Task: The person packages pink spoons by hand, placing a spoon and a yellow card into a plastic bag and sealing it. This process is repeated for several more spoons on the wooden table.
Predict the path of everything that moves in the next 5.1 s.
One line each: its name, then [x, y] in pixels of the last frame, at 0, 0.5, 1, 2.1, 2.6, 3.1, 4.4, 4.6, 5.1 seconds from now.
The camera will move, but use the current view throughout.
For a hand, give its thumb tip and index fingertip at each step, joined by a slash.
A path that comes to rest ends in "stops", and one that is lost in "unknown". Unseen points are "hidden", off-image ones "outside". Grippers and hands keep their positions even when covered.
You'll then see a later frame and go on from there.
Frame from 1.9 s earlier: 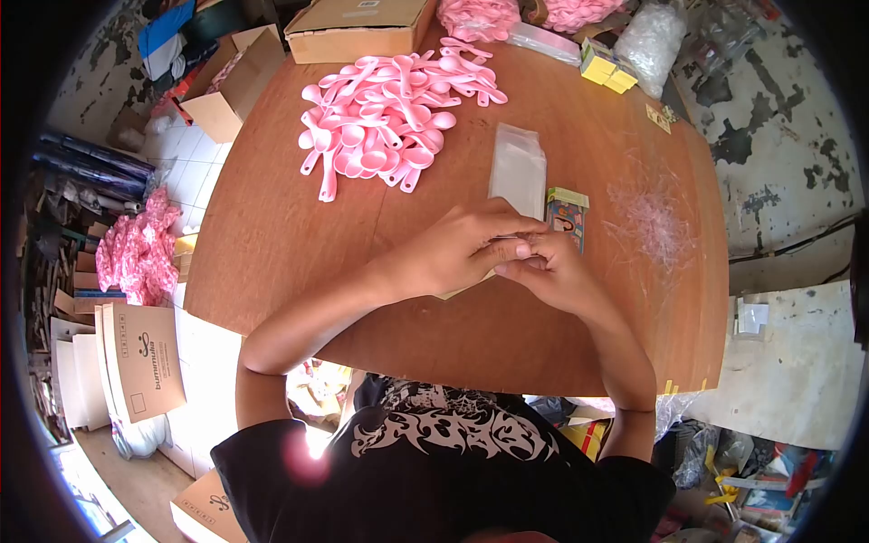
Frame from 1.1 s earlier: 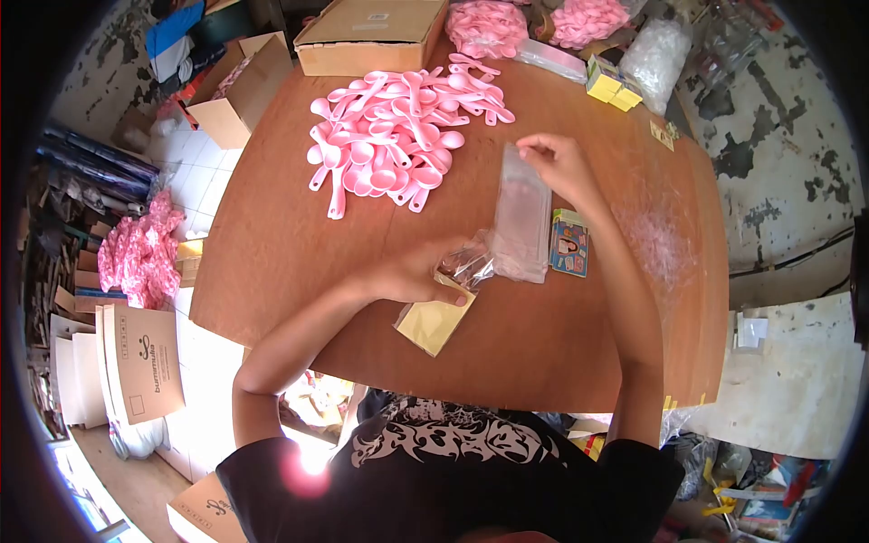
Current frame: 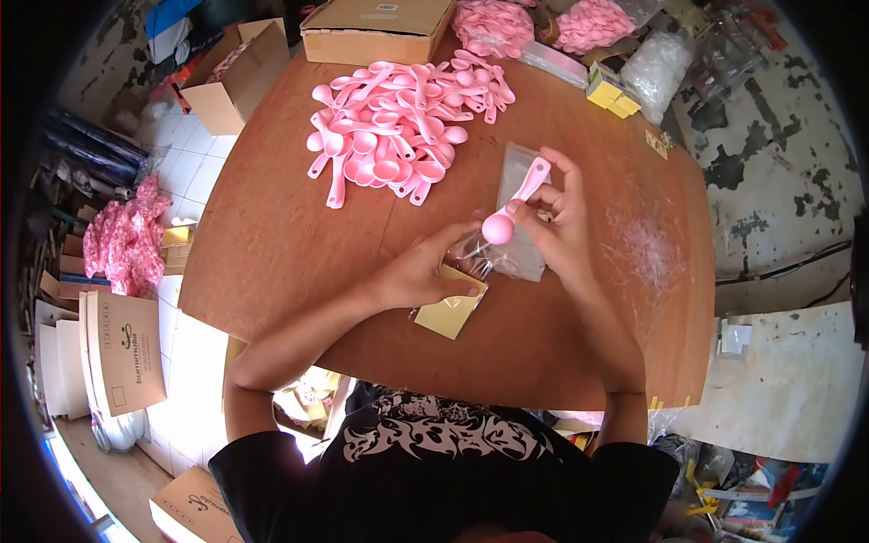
clear plastic bag: [463, 276] [462, 269] [459, 291] [468, 260] [470, 264] [477, 268] [481, 259] [514, 208] [513, 267]
yellow card: [449, 307] [451, 300] [439, 319] [455, 299] [457, 299] [462, 301] [475, 290] [481, 293] [496, 300]
pink plastic spoon: [517, 201] [472, 250] [475, 276] [472, 266] [470, 269] [475, 270] [491, 265] [507, 208] [510, 269]
thin clear adhesive backing strip: hidden hidden [487, 233] [645, 247] hidden hidden hidden hidden hidden
left hand: [475, 291]/[484, 226] [464, 234]/[478, 232] [468, 254]/[479, 231] [447, 233]/[460, 208] [446, 237]/[462, 212] [454, 245]/[467, 215] [449, 267]/[457, 206] [431, 246]/[420, 171] [498, 307]/[500, 270]
right hand: [513, 200]/[543, 150] [488, 216]/[491, 199] [493, 233]/[500, 229] [647, 239]/[645, 226] outside [693, 530]/outside [500, 244]/[501, 235] [541, 195]/[545, 193] [540, 238]/[531, 238]

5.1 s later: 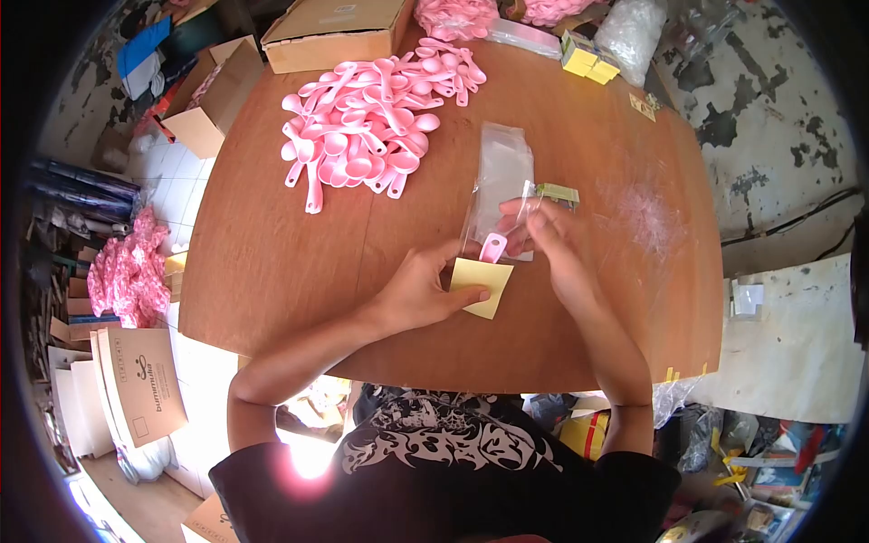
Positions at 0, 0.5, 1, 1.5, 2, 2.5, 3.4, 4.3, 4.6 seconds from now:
clear plastic bag: [494, 248] [485, 277] [475, 282] [469, 285] [464, 289] [461, 289] hidden hidden hidden
yellow card: [481, 285] [480, 310] [471, 302] [466, 299] [460, 301] [457, 303] hidden hidden hidden
pink plastic spoon: [492, 251] [485, 272] [480, 261] [476, 263] [473, 263] [474, 258] hidden hidden hidden
left hand: [485, 293]/[483, 254] [469, 262]/[476, 244] [459, 243]/[467, 234] [446, 260]/[464, 249] [439, 255]/[456, 253] [456, 268]/[457, 243] [409, 315]/[426, 280] [464, 216]/[485, 196] [463, 234]/[487, 224]
right hand: [517, 215]/[508, 216] [501, 259]/[495, 253] [506, 250]/[500, 241] [503, 262]/[492, 256] [499, 265]/[485, 259] [487, 276]/[488, 255] [504, 268]/[510, 223] [523, 224]/[519, 212] [524, 216]/[521, 208]

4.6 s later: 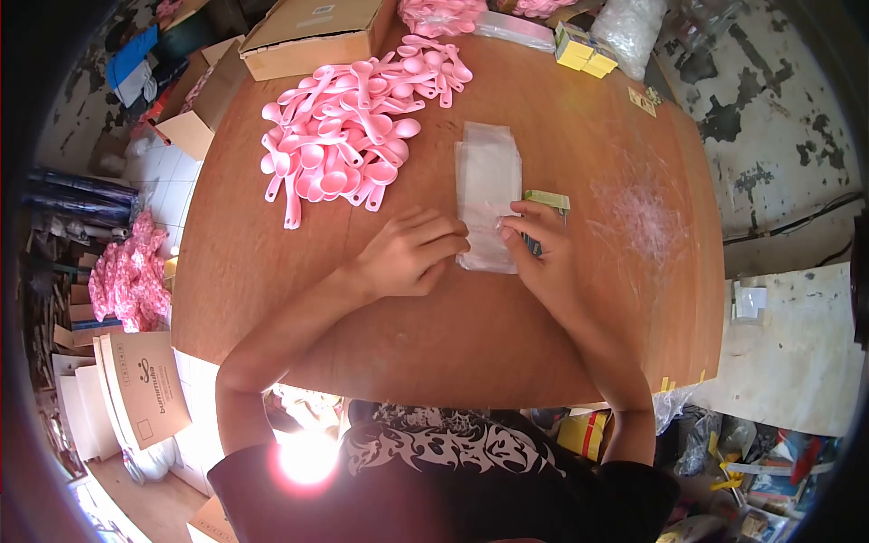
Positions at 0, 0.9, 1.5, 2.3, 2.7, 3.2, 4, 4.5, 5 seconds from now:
clear plastic bag: [482, 201] [462, 238] [478, 205] [480, 209] [485, 225] [481, 246] [479, 235] [454, 236] [447, 250]
yellow card: [542, 224] [542, 224] [590, 212] [524, 212] [480, 239] [468, 257] [462, 245] [434, 259] [425, 269]
left hand: [441, 251]/[464, 241] [444, 228]/[445, 213] [460, 206]/[465, 177] [495, 221]/[504, 176] [501, 215]/[506, 170] [498, 223]/[508, 191] [481, 212]/[488, 205] [458, 233]/[471, 204] [453, 240]/[467, 218]
right hand: [507, 230]/[503, 221] [559, 257]/[564, 242] [630, 213]/[628, 205] [570, 192]/[572, 190] [525, 223]/[523, 209] [506, 252]/[500, 232] [513, 226]/[506, 215] [527, 131]/[520, 127] [438, 81]/[451, 79]

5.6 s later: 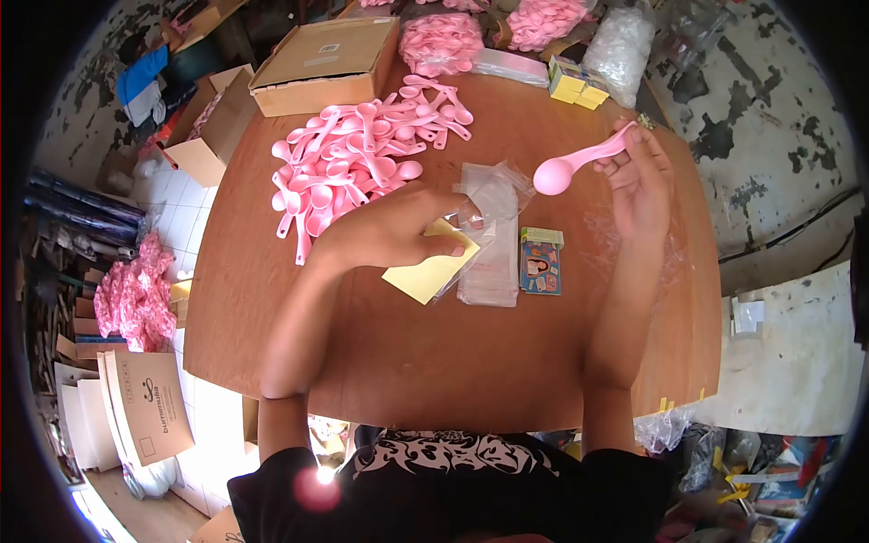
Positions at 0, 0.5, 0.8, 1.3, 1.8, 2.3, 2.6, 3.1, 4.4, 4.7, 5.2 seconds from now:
clear plastic bag: [459, 242] [479, 244] [492, 250] [554, 238] [554, 260] [553, 261] [596, 255] [597, 239] [529, 276] [526, 280] [587, 213]
yellow card: [430, 267] [458, 273] [469, 287] [546, 259] [535, 271] [534, 267] [575, 260] [552, 251] [514, 305] [506, 305] [570, 227]
pink plastic spoon: [584, 157] [520, 191] [505, 239] [543, 252] [538, 266] [550, 258] [601, 251] [656, 228] [559, 251] [551, 263] [579, 203]
left hand: [452, 247]/[470, 223] [498, 244]/[493, 227] [510, 251]/[506, 226] [502, 251]/[501, 180] [516, 295]/[530, 260] [502, 277]/[523, 253] [519, 283]/[533, 258] [516, 252]/[528, 250] [537, 284]/[546, 253] [535, 276]/[543, 247] [508, 231]/[506, 174]
right hand: [637, 129]/[617, 117] [551, 147]/[545, 141] [525, 201]/[526, 187] [580, 189]/[582, 180] [609, 233]/[604, 225] [599, 247]/[596, 228] [663, 240]/[660, 224] [714, 229]/[708, 217] [600, 230]/[596, 217] [575, 248]/[575, 238] [634, 207]/[631, 187]

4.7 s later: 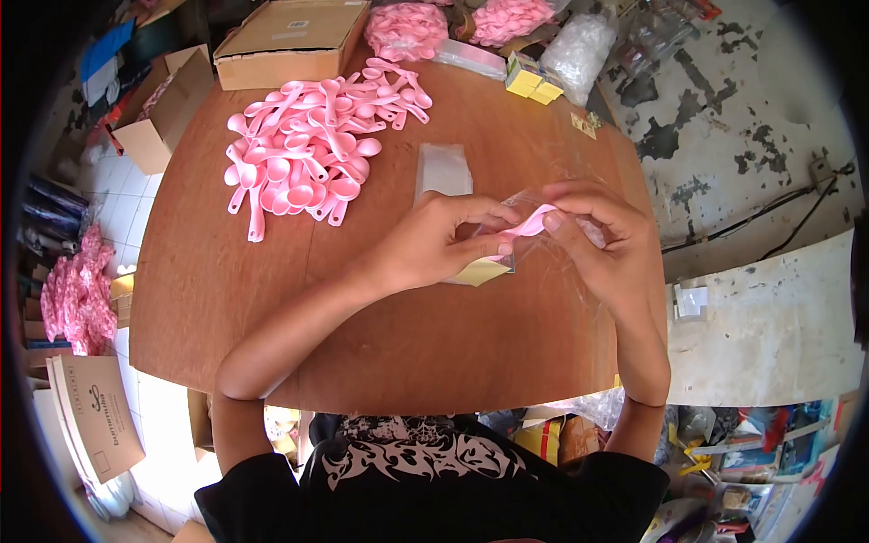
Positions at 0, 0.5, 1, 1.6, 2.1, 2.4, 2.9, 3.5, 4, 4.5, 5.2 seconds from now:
clear plastic bag: [500, 244] [557, 184] [482, 265] [503, 269] [521, 265] [497, 243] [480, 216] [479, 210] [479, 212] [482, 235] [245, 425]
yellow card: [478, 271] [541, 196] [452, 301] [477, 290] [503, 285] [482, 258] [478, 250] [474, 242] [473, 238] [476, 253] [242, 431]
pink plastic spoon: [527, 225] [550, 174] [468, 255] [486, 259] [500, 262] [492, 247] [478, 224] [466, 195] [469, 193] [475, 203] [236, 416]
thin clear adhesive backing strip: hidden hidden hidden [512, 231] [612, 247] [588, 226] hidden hidden hidden hidden hidden
left hand: [508, 242]/[513, 216] [492, 190]/[492, 138] [497, 203]/[505, 201] [494, 247]/[509, 225] [504, 242]/[521, 220] [495, 218]/[507, 200] [505, 227]/[498, 140] [485, 196]/[490, 186] [471, 170]/[484, 162] [446, 193]/[475, 204] [229, 445]/[224, 385]
right hand: [551, 211]/[550, 202] [602, 179]/[599, 162] [547, 222]/[541, 202] [527, 232]/[532, 224] [650, 241]/[650, 243] [592, 220]/[594, 208] [506, 203]/[504, 195] [515, 187]/[507, 176] [518, 183]/[513, 171] [531, 212]/[522, 209] [483, 237]/[479, 228]

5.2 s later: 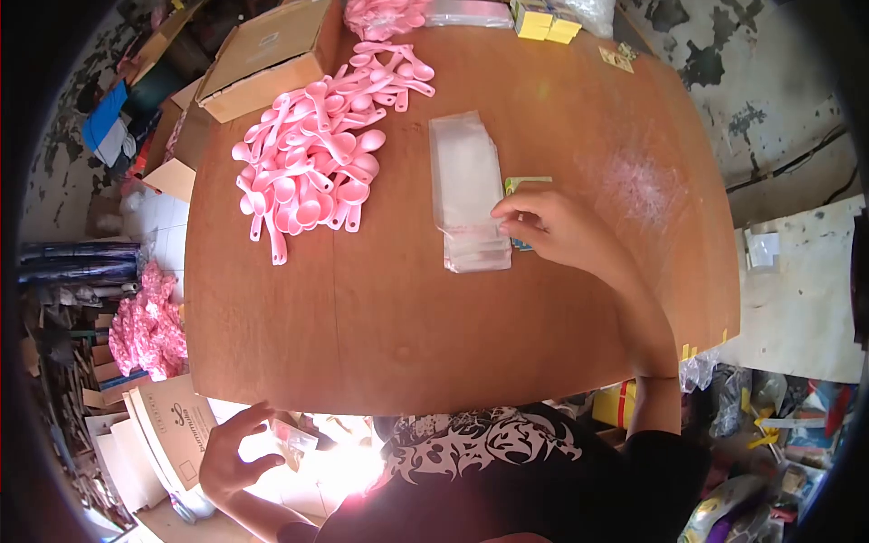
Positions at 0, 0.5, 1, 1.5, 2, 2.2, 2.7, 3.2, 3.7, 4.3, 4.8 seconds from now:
clear plastic bag: [464, 176] [453, 186] [445, 182] [454, 211] [452, 210] [451, 218] [461, 236] [465, 251] [507, 252] [517, 254] [524, 262]
yellow card: [527, 217] [527, 217] [519, 222] [545, 183] [502, 197] [493, 209] [447, 246] [419, 277] [479, 262] [506, 250] [514, 277]
bunch of pink plastic spoons: [391, 76] [391, 76] [391, 76] [391, 76] [391, 76] [391, 76] [391, 76] [391, 76] [395, 74] [388, 94] [374, 149]
left hand: [281, 458]/[269, 408] [362, 300]/[367, 259] [435, 169]/[439, 154] [449, 200]/[453, 165] [463, 219]/[471, 186] [464, 221]/[472, 184] [472, 226]/[479, 195] [474, 218]/[486, 201] [425, 57]/[411, 48] [414, 73]/[402, 51] [407, 140]/[408, 107]
right hand: [506, 221]/[500, 211] [473, 232]/[476, 228] [543, 244]/[536, 220] [602, 182]/[592, 177] [559, 171]/[555, 166] [558, 174]/[551, 169] [516, 194]/[513, 185] [482, 253]/[475, 239] [545, 245]/[529, 235] [555, 251]/[540, 238] [559, 258]/[546, 246]

